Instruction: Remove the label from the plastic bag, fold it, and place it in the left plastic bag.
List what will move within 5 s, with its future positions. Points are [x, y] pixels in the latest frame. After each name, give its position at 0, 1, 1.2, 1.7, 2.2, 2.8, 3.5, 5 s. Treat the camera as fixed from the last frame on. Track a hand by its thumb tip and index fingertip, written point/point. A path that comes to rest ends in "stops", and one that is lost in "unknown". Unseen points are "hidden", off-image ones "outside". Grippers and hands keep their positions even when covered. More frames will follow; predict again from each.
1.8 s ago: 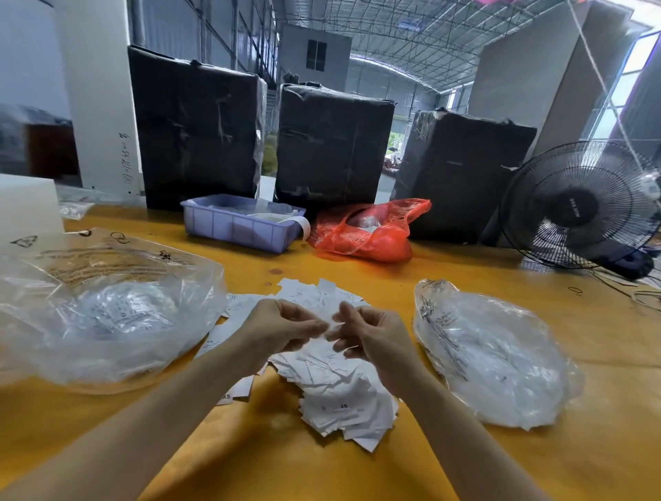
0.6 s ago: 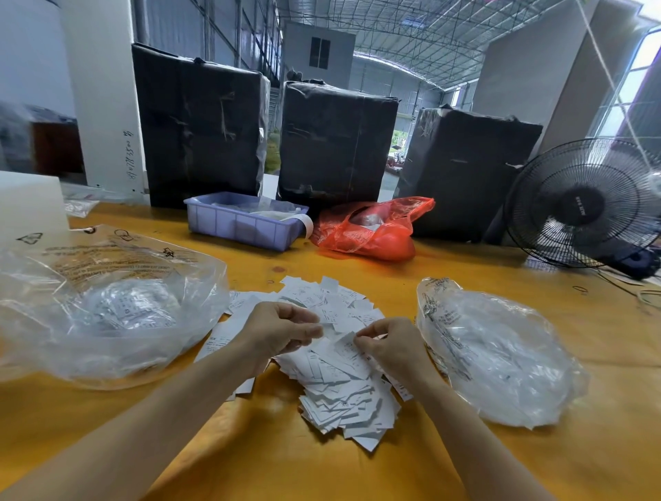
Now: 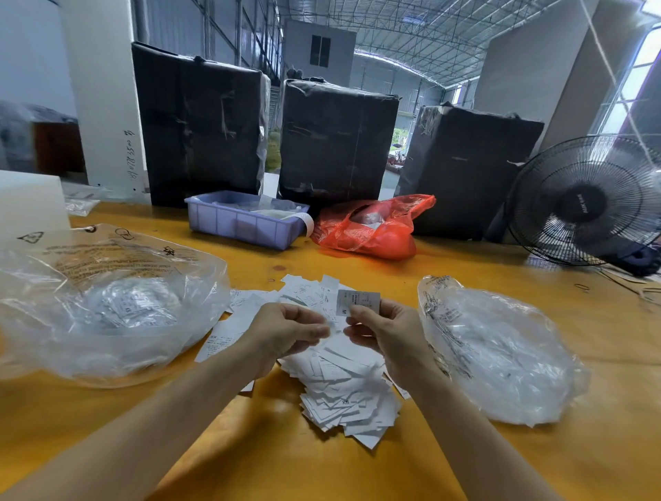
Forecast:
white printed label: [357, 303] [345, 319] [340, 327] [357, 307] [349, 313] [340, 330] [323, 323] [331, 331]
left hand: [331, 334]/[326, 324] [325, 336]/[321, 320] [326, 335]/[322, 319] [329, 331]/[324, 320] [329, 331]/[322, 320] [328, 330]/[323, 319] [328, 307]/[323, 306] [327, 311]/[324, 319]
right hand: [351, 308]/[348, 305] [340, 325]/[335, 319] [332, 334]/[330, 333] [351, 313]/[349, 306] [344, 320]/[344, 316] [332, 337]/[334, 329] [334, 313]/[322, 311] [331, 319]/[334, 303]

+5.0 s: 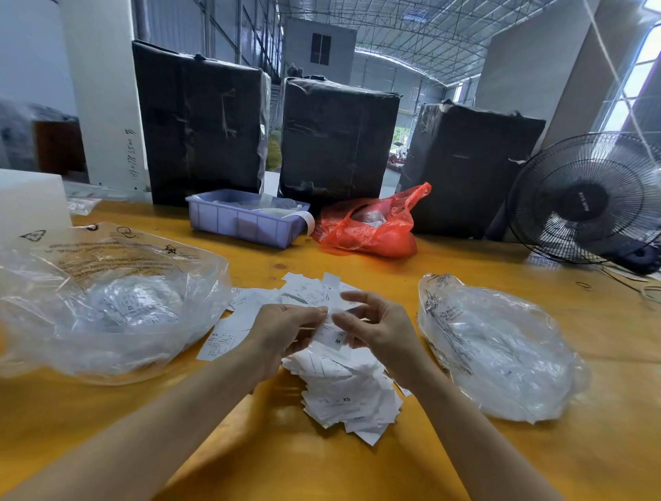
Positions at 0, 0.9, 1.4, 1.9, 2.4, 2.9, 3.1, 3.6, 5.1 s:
white printed label: [332, 329] [311, 324] hidden hidden hidden hidden hidden hidden hidden
small clear plastic sleeve: [329, 329] [310, 325] hidden hidden hidden hidden hidden hidden hidden
small clear plastic sleeve: hidden hidden hidden hidden hidden [396, 277] [341, 303] [340, 319] [326, 330]
left hand: [328, 309]/[325, 317] [319, 303]/[313, 309] [125, 283]/[132, 284] [199, 254]/[186, 235] [330, 315]/[332, 297] [361, 291]/[354, 307] [336, 264]/[352, 300] [338, 330]/[331, 332] [323, 325]/[323, 326]
right hand: [332, 317]/[335, 301] [359, 304]/[358, 299] [472, 349]/[500, 360] [507, 345]/[497, 346] [483, 330]/[485, 342] [408, 289]/[392, 298] [362, 302]/[349, 319] [345, 306]/[348, 320] [325, 340]/[331, 331]

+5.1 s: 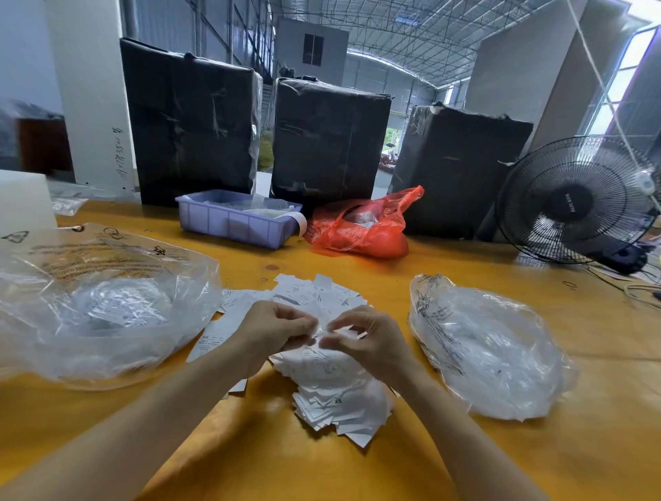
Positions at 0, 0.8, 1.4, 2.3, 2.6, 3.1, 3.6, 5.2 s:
white printed label: hidden [347, 326] [357, 316] [357, 303] [358, 302] [349, 313] [331, 328] [264, 278]
small clear plastic sleeve: [318, 332] [307, 313] [323, 324] [322, 321] [323, 322] [321, 324] [325, 330] [262, 280]
left hand: [315, 326]/[315, 327] [303, 307]/[300, 309] [322, 324]/[319, 318] [328, 329]/[321, 316] [330, 332]/[323, 317] [323, 330]/[319, 314] [329, 327]/[325, 319] [275, 268]/[269, 273]
right hand: [317, 341]/[323, 332] [351, 313]/[349, 321] [353, 315]/[363, 291] [346, 306]/[355, 302] [347, 304]/[354, 301] [338, 317]/[345, 309] [329, 311]/[314, 324] [399, 285]/[390, 285]

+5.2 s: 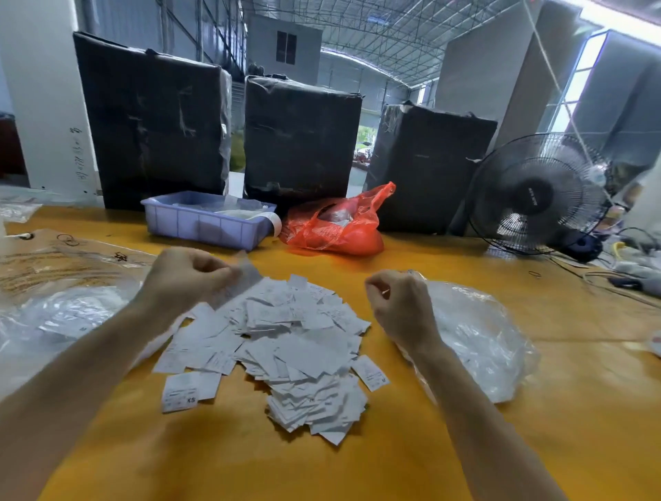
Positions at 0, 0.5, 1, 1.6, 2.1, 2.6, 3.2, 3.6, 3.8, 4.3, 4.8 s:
white printed label: hidden hidden hidden hidden hidden hidden [317, 316] [323, 310] [320, 310] [311, 325] [305, 335]
small clear plastic sleeve: hidden hidden hidden [339, 296] [304, 315] [285, 320] [285, 311] [290, 318] [293, 321] [292, 323] [292, 334]

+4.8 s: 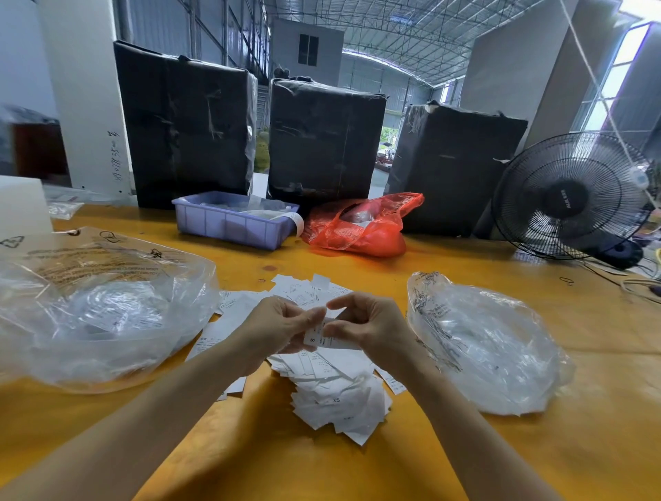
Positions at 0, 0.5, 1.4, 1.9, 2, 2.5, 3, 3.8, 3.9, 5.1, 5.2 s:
white printed label: [329, 335] [322, 333] [321, 318] [327, 319] [325, 323] [321, 329] [332, 317] [290, 292] [283, 288] hidden hidden
small clear plastic sleeve: [317, 333] [318, 333] [319, 321] [326, 325] [324, 328] [320, 330] [331, 319] [289, 294] [282, 290] hidden hidden
small clear plastic sleeve: hidden hidden hidden hidden hidden hidden hidden hidden hidden [419, 284] [379, 279]
left hand: [327, 307]/[325, 330] [326, 302]/[327, 329] [320, 287]/[332, 309] [328, 304]/[327, 315] [324, 308]/[323, 316] [318, 302]/[318, 314] [318, 293]/[319, 307] [283, 275]/[279, 284] [279, 272]/[272, 281] [298, 281]/[287, 253] [333, 283]/[319, 268]
right hand: [323, 327]/[326, 309] [327, 322]/[324, 310] [338, 303]/[337, 299] [335, 308]/[336, 300] [335, 309]/[335, 301] [338, 306]/[340, 308] [337, 308]/[337, 301] [455, 346]/[488, 351] [467, 345]/[483, 355] [435, 286]/[428, 287] [391, 289]/[384, 290]

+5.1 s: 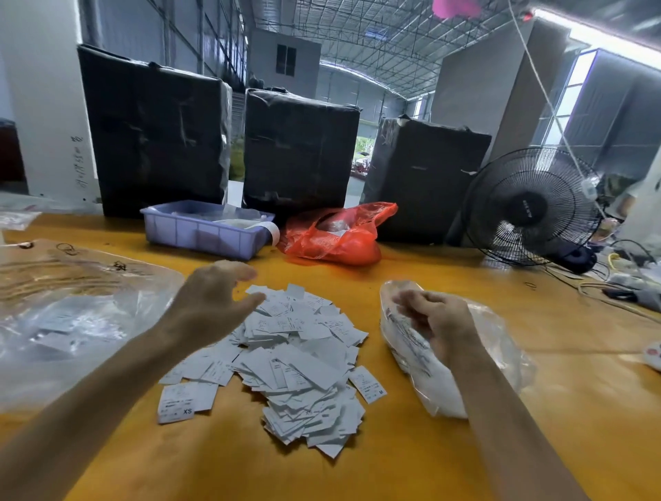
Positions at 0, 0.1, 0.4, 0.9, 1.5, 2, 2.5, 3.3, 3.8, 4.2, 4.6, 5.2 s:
white printed label: hidden hidden hidden [307, 362] [319, 332] [326, 327] [305, 335] [311, 334] [303, 333] [346, 295] [337, 300] [358, 315]
small clear plastic sleeve: [390, 292] [351, 288] [303, 326] [280, 331] [279, 325] [289, 326] [278, 330] [280, 333] [287, 318] [299, 331] [297, 332] [286, 330]
left hand: [269, 292]/[259, 265] [304, 294]/[291, 278] [311, 339]/[307, 329] [289, 349]/[286, 332] [278, 314]/[279, 321] [288, 322]/[285, 317] [298, 337]/[287, 319] [289, 358]/[287, 319] [289, 311]/[289, 312] [302, 335]/[292, 324] [299, 334]/[289, 325] [286, 330]/[279, 324]
right hand: [405, 294]/[398, 295] [362, 298]/[355, 299] [298, 326]/[308, 334] [315, 373]/[333, 369] [329, 333]/[329, 344] [330, 325]/[324, 313] [302, 334]/[300, 334] [307, 334]/[302, 336] [299, 327]/[293, 329] [331, 308]/[336, 298] [320, 311]/[327, 302] [344, 325]/[354, 314]

